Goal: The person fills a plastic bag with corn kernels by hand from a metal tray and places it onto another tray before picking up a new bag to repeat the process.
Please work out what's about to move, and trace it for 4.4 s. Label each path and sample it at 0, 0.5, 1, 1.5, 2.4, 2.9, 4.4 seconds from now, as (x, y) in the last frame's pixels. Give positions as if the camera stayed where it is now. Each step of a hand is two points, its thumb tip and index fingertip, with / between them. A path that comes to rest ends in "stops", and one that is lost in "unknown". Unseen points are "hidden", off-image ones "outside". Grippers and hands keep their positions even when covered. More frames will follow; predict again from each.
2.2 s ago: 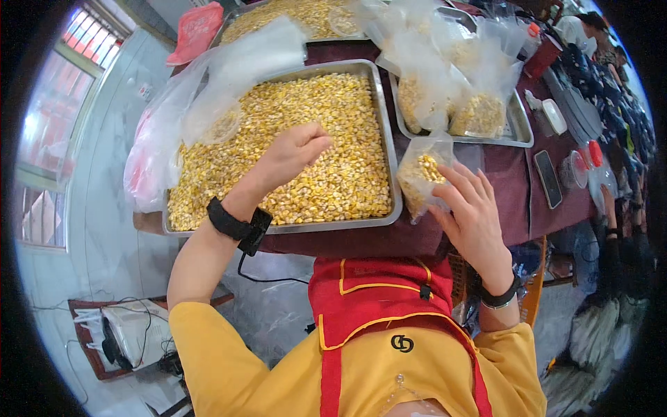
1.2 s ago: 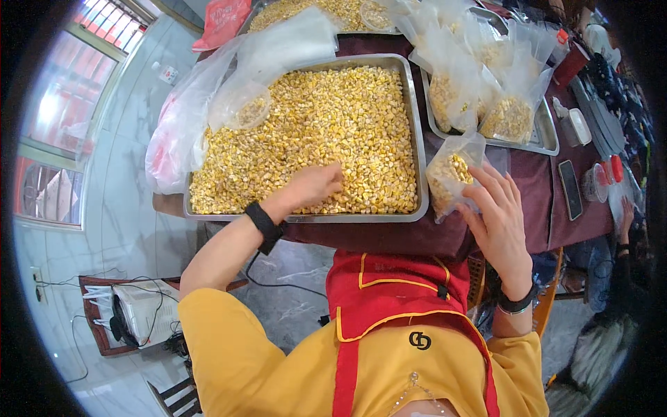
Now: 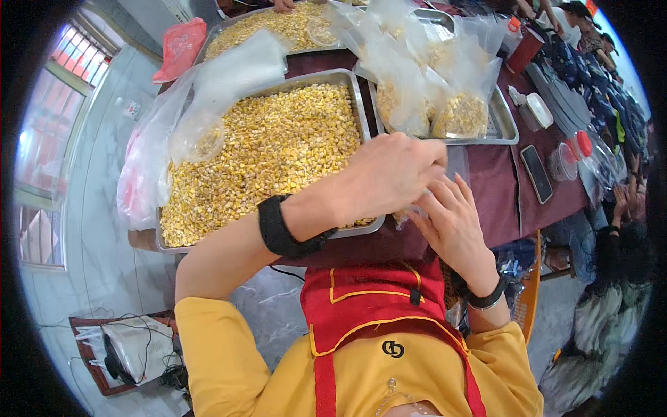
clear plastic bag of corn kernels: (404, 214) (413, 181) (404, 181) stops
left hand: (435, 173)/(428, 166) (303, 161)/(298, 157) (326, 152)/(329, 139) (302, 159)/(298, 150) (321, 202)/(317, 179) (275, 202)/(273, 174) (297, 182)/(297, 173)
right hand: (415, 215)/(418, 203) (430, 207)/(435, 197) (419, 207)/(424, 198) (418, 209)/(425, 197) (420, 208)/(417, 194) stops

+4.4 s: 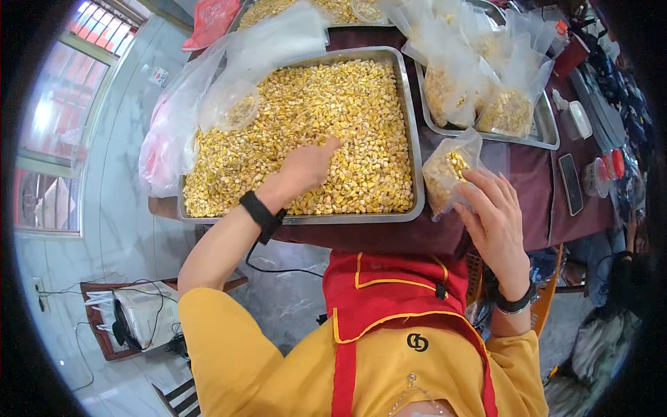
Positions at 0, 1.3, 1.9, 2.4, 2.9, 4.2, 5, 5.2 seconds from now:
left hand: (329, 161)/(330, 151) (313, 191)/(323, 181) (328, 169)/(336, 147) (355, 148)/(367, 136) (330, 173)/(324, 169) (353, 168)/(348, 167) (316, 159)/(317, 153) (304, 143)/(302, 133)

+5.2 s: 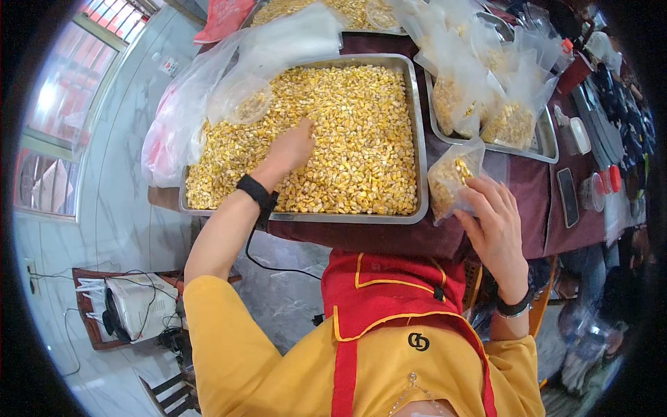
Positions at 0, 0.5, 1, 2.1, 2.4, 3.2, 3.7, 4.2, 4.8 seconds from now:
left hand: (315, 142)/(314, 132) (346, 136)/(354, 120) (361, 147)/(369, 135) (350, 158)/(342, 153) (421, 148)/(416, 141) (350, 179)/(341, 174) (350, 138)/(345, 142) (457, 183)/(454, 170) (342, 139)/(329, 120)
right hand: (463, 214)/(467, 192) (464, 214)/(469, 192) (473, 209)/(474, 195) (472, 208)/(473, 197) (464, 211)/(466, 198) (464, 213)/(468, 196) (459, 214)/(462, 198) (451, 222)/(455, 208) (466, 218)/(471, 200)

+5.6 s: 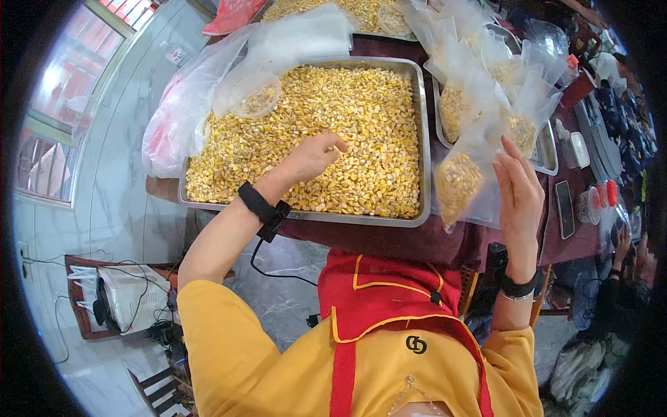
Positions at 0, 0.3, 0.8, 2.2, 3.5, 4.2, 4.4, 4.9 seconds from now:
clear plastic bag of corn kernels: (462, 177) (456, 181) (475, 194) (458, 184) stops
left hand: (341, 154)/(341, 150) (355, 162)/(356, 165) (494, 166)/(497, 159) (375, 139)/(369, 138) (350, 178)/(354, 168) (356, 149)/(352, 148) (370, 147)/(365, 144) (361, 132)/(355, 134)
right hand: (497, 168)/(497, 161) (469, 210)/(470, 199) (457, 215)/(461, 204) (463, 223)/(469, 202) stops

